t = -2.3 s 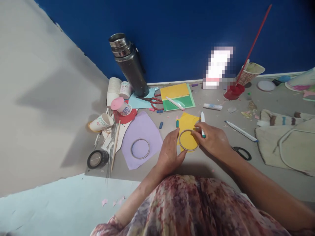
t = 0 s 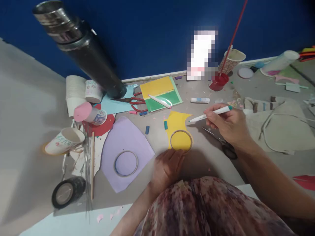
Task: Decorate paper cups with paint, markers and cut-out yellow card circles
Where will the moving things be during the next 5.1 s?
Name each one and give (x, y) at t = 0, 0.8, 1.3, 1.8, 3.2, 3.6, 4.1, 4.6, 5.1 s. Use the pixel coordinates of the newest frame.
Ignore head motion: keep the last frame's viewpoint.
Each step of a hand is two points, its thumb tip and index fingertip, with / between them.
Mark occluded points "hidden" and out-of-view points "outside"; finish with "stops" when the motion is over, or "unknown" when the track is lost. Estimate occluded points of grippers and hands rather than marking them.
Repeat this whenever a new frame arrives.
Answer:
white marker with green end: (210, 115) (186, 115) (186, 113) (188, 124) (180, 114) (179, 114) (180, 115) (181, 117) (199, 122)
left hand: (182, 156)/(184, 155) (184, 155)/(183, 157) (181, 155)/(182, 161) stops
right hand: (205, 112)/(205, 116) (178, 113)/(182, 117) (183, 112)/(181, 115) (186, 129)/(180, 122) (176, 112)/(179, 116) (173, 114)/(178, 118) (176, 114)/(178, 118) (176, 116)/(179, 120) (195, 120)/(197, 126)

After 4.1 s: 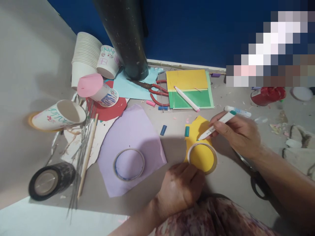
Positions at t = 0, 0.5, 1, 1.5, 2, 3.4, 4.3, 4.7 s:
thin tape ring: (202, 158) (202, 158) (201, 157) (200, 154) (178, 143) (152, 138) stops
white marker with green end: (217, 125) (214, 127) (242, 142) (250, 166) (289, 179) (264, 178) (258, 172) (247, 168)
tiny yellow card scrap: hidden hidden hidden hidden hidden hidden (187, 159) (173, 153)
left hand: (199, 175)/(198, 184) (200, 175)/(198, 184) (198, 172)/(197, 182) (201, 173)/(200, 175) (185, 169)/(186, 167) (189, 150)/(190, 151) (185, 158)/(185, 155) (160, 151)/(158, 151)
right hand: (212, 122)/(210, 127) (209, 124)/(208, 129) (238, 138)/(232, 144) (245, 163)/(237, 169) (294, 176)/(271, 170) (261, 178)/(247, 170) (254, 174)/(240, 164) (241, 172)/(230, 163)

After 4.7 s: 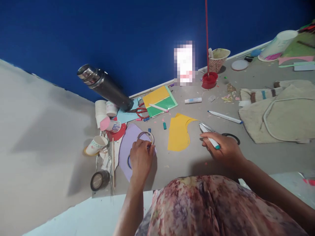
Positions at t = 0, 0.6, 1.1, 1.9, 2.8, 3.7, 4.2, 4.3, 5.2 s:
thin tape ring: (146, 140) (163, 135) (179, 138) stops
white marker with green end: (210, 136) (211, 137) (211, 136) (211, 136) (209, 137) (206, 131) (204, 143) (203, 144) (200, 133)
tiny yellow card scrap: (158, 144) (147, 144) stops
left hand: (151, 146)/(151, 147) (166, 147)/(169, 148) (180, 149)/(183, 152) (179, 149)/(182, 151) (170, 159)/(174, 160) (178, 165)/(182, 161) (178, 160)/(180, 150) stops
right hand: (205, 140)/(199, 137) (206, 139)/(200, 137) (207, 139)/(201, 137) (206, 139)/(200, 137) (203, 141)/(200, 140) (202, 133)/(199, 126) (200, 142)/(200, 143) (200, 142)/(199, 145) (197, 138)/(191, 131)

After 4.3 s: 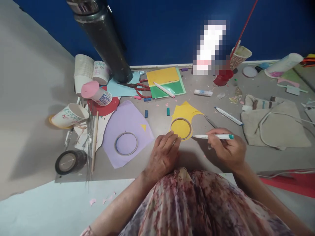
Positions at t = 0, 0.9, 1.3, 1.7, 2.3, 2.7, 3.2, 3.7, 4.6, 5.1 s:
thin tape ring: (181, 129) (181, 129) (182, 129) (182, 128) (178, 127) (179, 125) (180, 127) (181, 129) (142, 123) (138, 124)
white marker with green end: (213, 136) (210, 126) (216, 120) (191, 120) (180, 135) (180, 145) (170, 141) (177, 112) (212, 100) (186, 97)
left hand: (177, 149)/(182, 140) (176, 149)/(181, 139) (184, 154)/(189, 148) (213, 159)/(212, 151) (217, 155)/(209, 140) (215, 154)/(210, 142) (216, 155)/(211, 139) (213, 156)/(208, 144) (151, 135)/(152, 131) (170, 145)/(175, 145)
right hand: (209, 135)/(206, 137) (206, 130)/(200, 122) (212, 119)/(205, 117) (184, 118)/(187, 123) (177, 143)/(182, 141) (178, 150)/(182, 148) (168, 145)/(173, 143) (171, 107)/(181, 113) (207, 101)/(201, 98) (188, 104)/(183, 101)

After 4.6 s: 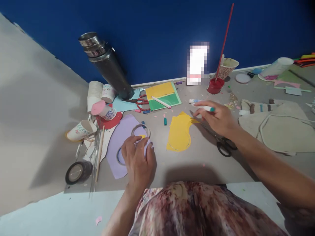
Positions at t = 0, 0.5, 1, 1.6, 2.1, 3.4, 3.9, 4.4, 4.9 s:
white marker with green end: (203, 108) (181, 107) (204, 95) (198, 97) (186, 98) (180, 106) (179, 104) stops
large yellow card piece: (179, 133) (179, 133) (179, 135) (173, 128) (158, 123) (168, 115) (160, 115) (162, 114) (152, 108)
yellow card offcut with curved edges: (189, 119) (185, 119) (195, 115) (187, 107) (175, 106) (181, 101) (179, 99) stops
black-handled scissors: (220, 141) (220, 141) (220, 141) (220, 141) (220, 141) (220, 141) (220, 141) (221, 139) (213, 130)
left hand: (148, 145)/(149, 140) (167, 154)/(172, 154) (158, 123)/(159, 118) (166, 123)/(165, 120) (149, 116)/(148, 112) (159, 111)/(162, 111) (159, 117)/(158, 112) (160, 115)/(158, 107) (150, 110)/(148, 102)
right hand: (198, 109)/(193, 107) (183, 113)/(179, 111) (203, 103)/(194, 98) (197, 98)/(190, 95) (186, 102)/(181, 102) (175, 109)/(177, 115) (190, 110)/(189, 112) (224, 145)/(228, 147) unknown

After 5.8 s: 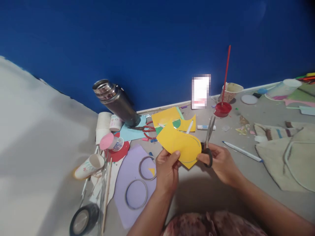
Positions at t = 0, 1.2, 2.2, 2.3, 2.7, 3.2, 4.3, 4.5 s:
large yellow card piece: (180, 145) (166, 148) (163, 148) (162, 148) (161, 149) stops
black-handled scissors: (207, 144) (197, 166) (197, 168) (197, 168) (196, 170) (196, 172) (194, 176) (193, 176)
left hand: (181, 152)/(177, 144) (170, 146)/(164, 137) (166, 147)/(162, 139) (165, 147)/(162, 139) (164, 147)/(160, 140) (162, 147)/(159, 141) (164, 150)/(164, 146) (164, 150)/(165, 147)
right hand: (193, 157)/(196, 156) (196, 176)/(197, 178) (191, 180)/(197, 182) (191, 180)/(198, 183) (191, 184)/(198, 185) (190, 184)/(199, 187) (190, 189)/(201, 190) (191, 190)/(201, 190)

